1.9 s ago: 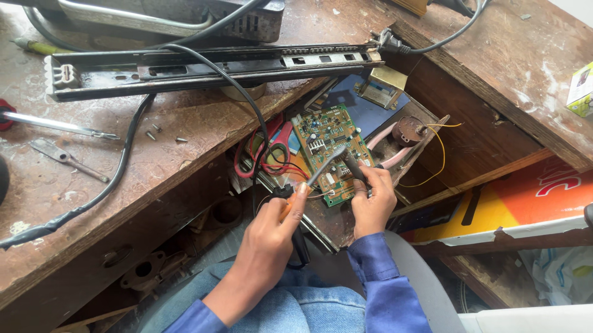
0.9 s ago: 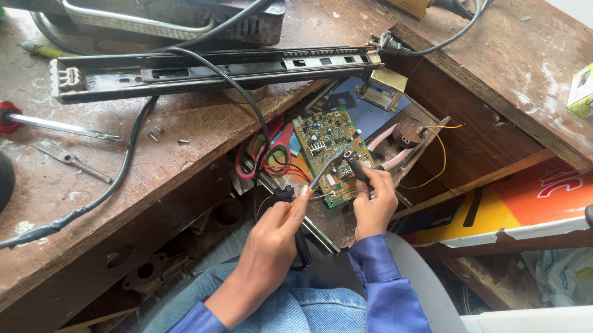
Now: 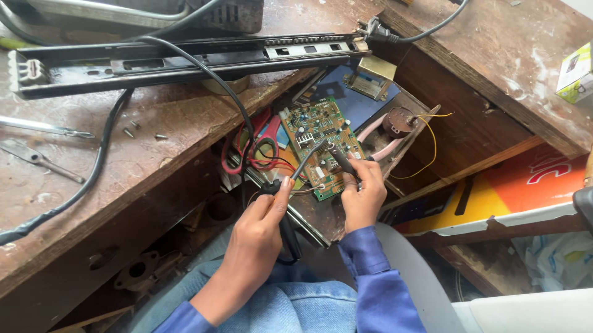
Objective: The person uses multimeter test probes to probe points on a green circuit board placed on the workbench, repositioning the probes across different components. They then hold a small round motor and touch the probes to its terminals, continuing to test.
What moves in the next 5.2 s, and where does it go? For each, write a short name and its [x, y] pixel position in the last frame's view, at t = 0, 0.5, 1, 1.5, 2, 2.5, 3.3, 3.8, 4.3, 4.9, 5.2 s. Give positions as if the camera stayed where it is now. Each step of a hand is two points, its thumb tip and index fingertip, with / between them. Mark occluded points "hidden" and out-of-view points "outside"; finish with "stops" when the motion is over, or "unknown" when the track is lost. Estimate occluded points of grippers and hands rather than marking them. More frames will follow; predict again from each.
orange-handled metal file: [297, 172] [298, 174] [300, 173] [302, 175] [300, 176] [304, 177] [300, 176] [313, 178] [304, 173] [304, 171] [300, 174]
left hand: [272, 218]/[289, 180] [273, 220]/[289, 181] [276, 219]/[290, 182] [277, 222]/[295, 183] [278, 221]/[292, 183] [277, 228]/[295, 185] [277, 227]/[290, 183] [288, 227]/[305, 184] [278, 222]/[294, 180] stops

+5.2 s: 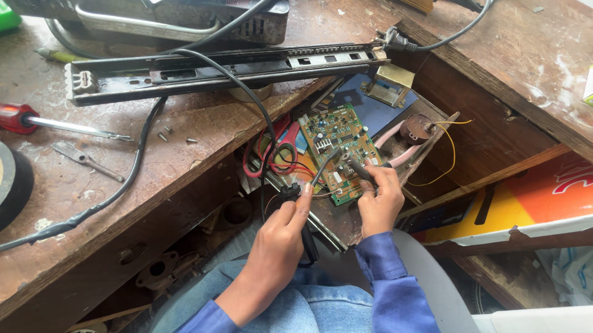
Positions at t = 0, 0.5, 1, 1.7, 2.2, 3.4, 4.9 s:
orange-handled metal file: [315, 179] [334, 194] [338, 192] [340, 195] [333, 189] [344, 205] [316, 180]
left hand: [292, 226]/[308, 186] [300, 235]/[328, 203] [303, 238]/[332, 200] [316, 224]/[332, 197] [314, 220]/[322, 189] [319, 233]/[332, 200] [305, 209]/[304, 181]
right hand: [364, 180]/[367, 168] [358, 178]/[369, 164] [357, 182]/[367, 171] [358, 183]/[373, 171] [358, 182]/[373, 169] [359, 184]/[367, 173] [356, 177]/[385, 160]

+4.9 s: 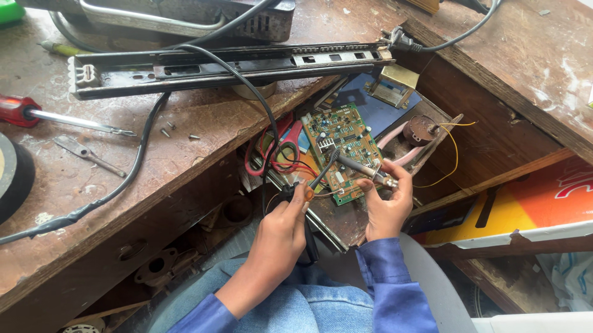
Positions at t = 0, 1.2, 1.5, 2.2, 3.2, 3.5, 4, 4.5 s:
orange-handled metal file: [316, 180] [324, 180] [323, 180] [337, 187] [325, 183] [332, 185] stops
left hand: [305, 209]/[304, 181] [312, 196]/[319, 179] [309, 200]/[317, 185] [323, 208]/[325, 184] [317, 213]/[311, 182] [323, 220]/[321, 189] stops
right hand: [356, 178]/[386, 162] [369, 172]/[387, 164] [369, 172]/[386, 165] [372, 172]/[387, 165] [369, 179]/[383, 163] [369, 179]/[384, 164] [372, 179]/[387, 164] [373, 173]/[385, 164]

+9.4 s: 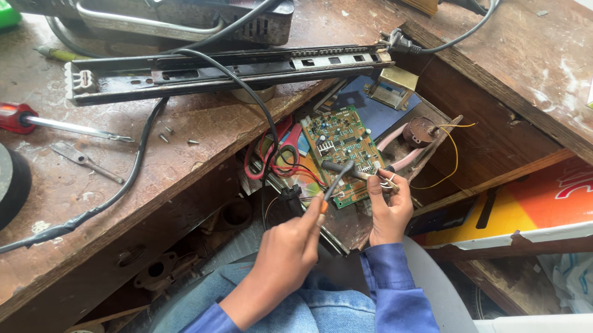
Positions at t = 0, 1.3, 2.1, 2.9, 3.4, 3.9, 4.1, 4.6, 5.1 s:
orange-handled metal file: [329, 191] [328, 189] [330, 189] [330, 189] [319, 185] [332, 189] [320, 185] stops
left hand: [320, 223]/[321, 195] [318, 223]/[320, 192] [318, 224]/[320, 194] [322, 216]/[324, 186] [314, 211]/[312, 187] [323, 219]/[324, 190] [312, 213]/[312, 188] stops
right hand: [371, 179]/[381, 172] [373, 176]/[381, 172] [359, 188]/[375, 164] [361, 185]/[379, 162] [362, 185]/[379, 164] [362, 185]/[379, 164] [364, 182]/[379, 164] [368, 178]/[377, 168] [363, 183]/[383, 164]

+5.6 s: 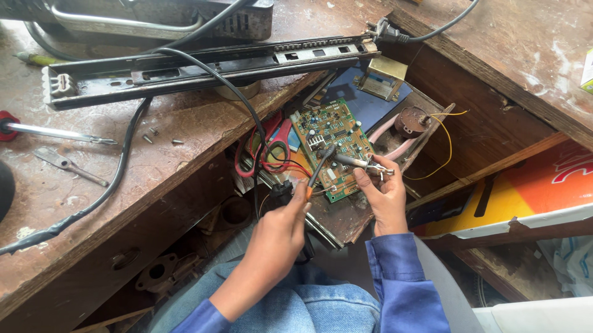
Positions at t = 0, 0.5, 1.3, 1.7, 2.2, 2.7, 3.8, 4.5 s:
orange-handled metal file: [313, 177] [314, 178] [315, 179] [320, 180] [328, 184] [317, 180] [330, 185] [311, 177]
left hand: [305, 209]/[305, 182] [307, 209]/[304, 183] [308, 212]/[305, 185] [309, 214]/[311, 181] [317, 217]/[320, 185] [307, 213]/[308, 182] [319, 216]/[324, 183] [305, 208]/[306, 179]

